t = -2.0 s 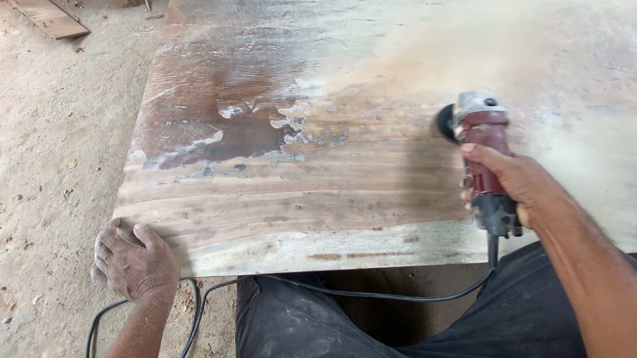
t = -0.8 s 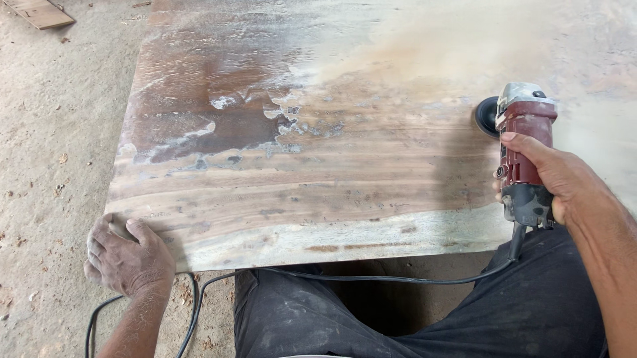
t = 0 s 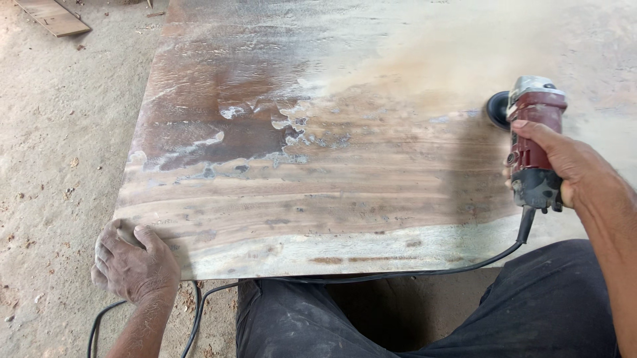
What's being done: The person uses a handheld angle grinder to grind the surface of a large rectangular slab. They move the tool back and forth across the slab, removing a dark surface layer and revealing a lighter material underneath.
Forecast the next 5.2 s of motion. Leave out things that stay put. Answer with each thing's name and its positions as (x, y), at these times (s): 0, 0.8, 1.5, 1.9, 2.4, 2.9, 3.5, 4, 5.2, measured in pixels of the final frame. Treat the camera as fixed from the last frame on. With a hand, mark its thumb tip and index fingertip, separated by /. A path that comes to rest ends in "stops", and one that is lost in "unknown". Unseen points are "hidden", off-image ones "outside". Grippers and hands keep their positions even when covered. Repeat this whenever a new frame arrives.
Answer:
maroon corded angle grinder: (535, 141) (478, 152) (470, 150) (577, 141) (468, 137) (506, 140) (397, 180) (517, 212) (356, 161)
left hand: (142, 227)/(115, 221) (142, 227)/(113, 220) (141, 227)/(112, 222) (143, 227)/(114, 221) (141, 224)/(109, 223) (150, 224)/(122, 218) (158, 213)/(123, 209) (158, 202)/(124, 204) (146, 195)/(151, 215)
right hand: (513, 127)/(521, 142) (464, 146)/(471, 158) (452, 147)/(459, 159) (558, 124)/(564, 135) (449, 129)/(455, 144) (485, 128)/(492, 146) (376, 180)/(390, 189) (493, 197)/(498, 213) (335, 161)/(353, 173)

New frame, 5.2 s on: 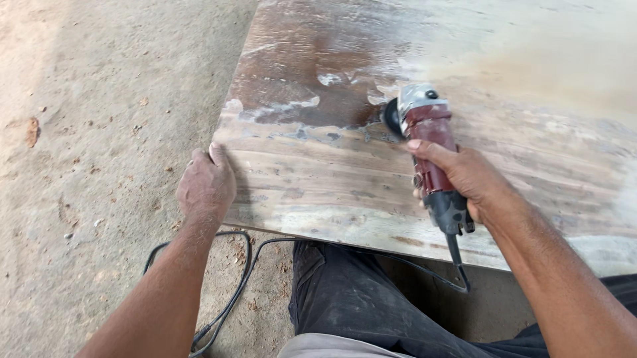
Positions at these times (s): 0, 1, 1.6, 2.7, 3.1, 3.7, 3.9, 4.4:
maroon corded angle grinder: (432, 152) (454, 126) (514, 121) (475, 98) (417, 111) (369, 115) (352, 117) (320, 124)
left hand: (215, 145)/(210, 166) (216, 148)/(210, 172) (216, 151)/(211, 174) (217, 152)/(211, 176) (214, 151)/(213, 174) (188, 268)/(196, 275) (190, 283)/(182, 291) (225, 275)/(162, 281)
right hand: (415, 148)/(421, 164) (433, 115)/(439, 133) (496, 102)/(497, 121) (453, 82)/(459, 102) (398, 101)/(406, 119) (347, 110)/(359, 124) (330, 114)/(345, 128) (297, 125)/(312, 140)

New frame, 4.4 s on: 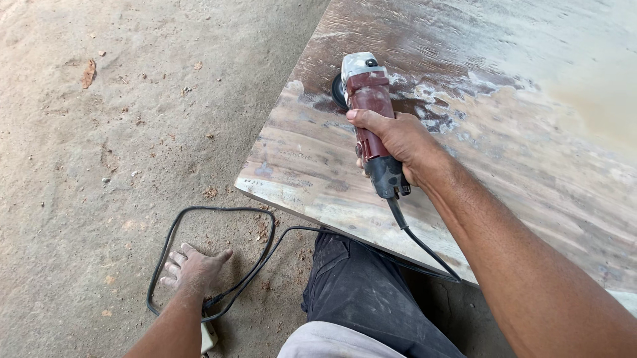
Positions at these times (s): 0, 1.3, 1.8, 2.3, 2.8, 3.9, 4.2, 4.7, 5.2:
maroon corded angle grinder: (372, 121) (434, 140) (381, 138) (413, 141) (442, 135) (471, 166) (428, 160) (345, 151) (470, 169)
left hand: (239, 247)/(178, 240) (239, 262)/(168, 251) stops
right hand: (351, 118)/(359, 136) (414, 126)/(421, 145) (358, 135)/(370, 146) (391, 135)/(401, 152) (421, 123)/(429, 142) (456, 151)/(458, 169) (409, 147)/(416, 164) (321, 149)/(335, 152) (453, 152)/(454, 171)

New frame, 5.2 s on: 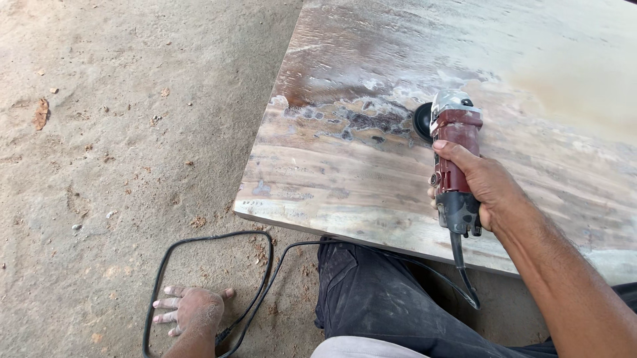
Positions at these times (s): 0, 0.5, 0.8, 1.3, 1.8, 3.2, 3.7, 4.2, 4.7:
maroon corded angle grinder: (456, 159) (387, 156) (359, 166) (418, 177) (449, 185) (421, 179) (463, 195) (426, 182) (418, 166)
right hand: (438, 146)/(440, 163) (365, 154)/(375, 164) (341, 167)/(350, 172) (398, 169)/(405, 175) (430, 174)/(433, 188) (401, 175)/(407, 184) (448, 185)/(449, 200) (408, 174)/(413, 188) (402, 160)/(407, 175)

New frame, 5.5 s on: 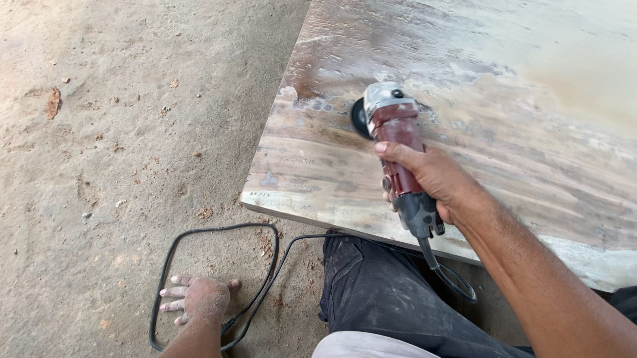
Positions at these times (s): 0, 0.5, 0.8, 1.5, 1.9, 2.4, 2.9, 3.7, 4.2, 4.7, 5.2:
maroon corded angle grinder: (400, 155) (390, 157) (392, 156) (445, 161) (421, 150) (498, 155) (435, 145) (500, 144) (396, 136) (493, 143) (440, 131)
right hand: (380, 149)/(388, 165) (370, 152)/(379, 160) (376, 154)/(384, 164) (427, 149)/(430, 169) (403, 144)/(408, 159) (484, 135)/(483, 153) (417, 129)/(421, 152) (482, 122)/(483, 144) (375, 132)/(384, 145) (477, 122)/(477, 143) (422, 118)/(427, 137)

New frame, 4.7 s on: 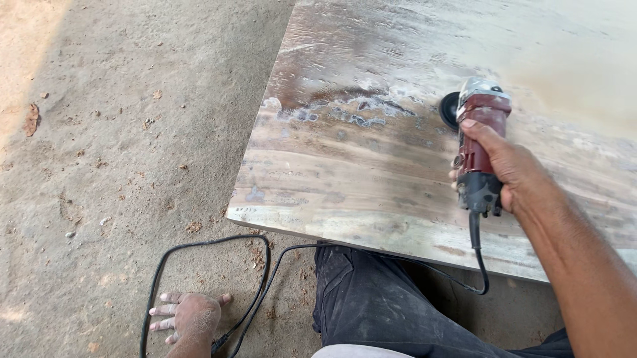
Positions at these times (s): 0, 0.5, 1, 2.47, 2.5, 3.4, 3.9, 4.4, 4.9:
maroon corded angle grinder: (481, 145) (428, 136) (473, 139) (455, 123) (451, 124) (478, 168) (369, 145) (455, 143) (382, 140)
right hand: (464, 125)/(465, 145) (409, 124)/(415, 141) (455, 121)/(458, 139) (435, 101)/(438, 124) (433, 103)/(438, 125) (464, 150)/(463, 170) (349, 140)/(358, 157) (438, 123)/(439, 145) (361, 131)/(372, 148)

